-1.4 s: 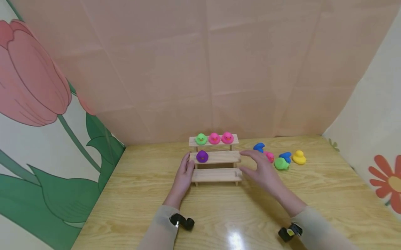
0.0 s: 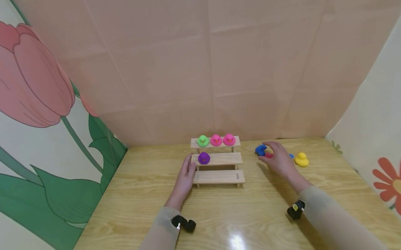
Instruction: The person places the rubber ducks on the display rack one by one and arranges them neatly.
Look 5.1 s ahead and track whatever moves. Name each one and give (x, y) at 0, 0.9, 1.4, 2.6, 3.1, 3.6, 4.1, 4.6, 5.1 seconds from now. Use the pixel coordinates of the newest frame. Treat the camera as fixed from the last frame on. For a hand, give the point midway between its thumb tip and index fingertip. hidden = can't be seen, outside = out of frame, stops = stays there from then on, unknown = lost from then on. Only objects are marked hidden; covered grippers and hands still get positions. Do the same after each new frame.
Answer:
blue rubber duck: (261, 150) (260, 150) (260, 151) (260, 151) (258, 149) (259, 149) (251, 150) (237, 153) (227, 156)
right hand: (268, 150) (268, 150) (269, 151) (268, 152) (266, 149) (265, 149) (259, 151) (245, 155) (233, 158)

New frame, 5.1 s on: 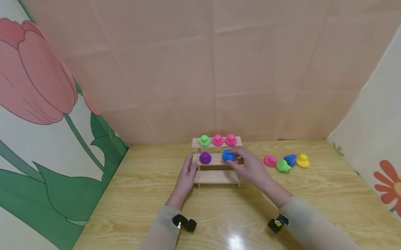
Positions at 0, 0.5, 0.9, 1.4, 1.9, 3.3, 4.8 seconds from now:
blue rubber duck: (228, 156) (221, 158) stops
right hand: (234, 158) (226, 158) (224, 156) (226, 159) (225, 159) (249, 161) (276, 158)

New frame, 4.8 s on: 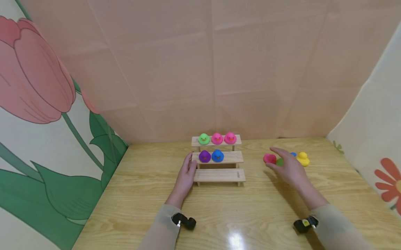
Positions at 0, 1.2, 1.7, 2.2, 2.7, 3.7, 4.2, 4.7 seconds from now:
pink rubber duck: (269, 159) (269, 160) (267, 161) (263, 158) (254, 156) (237, 157) (233, 156) (231, 156)
right hand: (275, 156) (274, 160) (271, 160) (269, 157) (260, 157) (243, 156) (238, 155) (237, 156)

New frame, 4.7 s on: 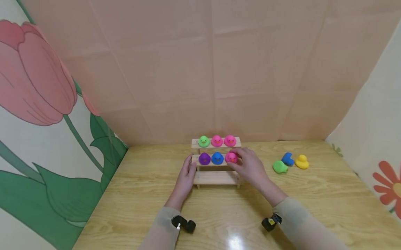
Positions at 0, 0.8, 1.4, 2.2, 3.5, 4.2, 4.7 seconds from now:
right hand: (236, 158) (239, 158) (258, 158) (281, 161) (286, 165) stops

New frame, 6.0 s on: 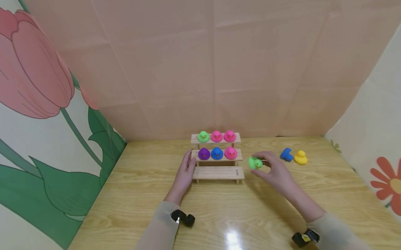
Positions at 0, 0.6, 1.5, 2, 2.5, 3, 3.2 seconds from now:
green rubber duck: (255, 163) (236, 168) (213, 171) (208, 172) stops
right hand: (259, 164) (243, 170) (219, 173) (214, 173) stops

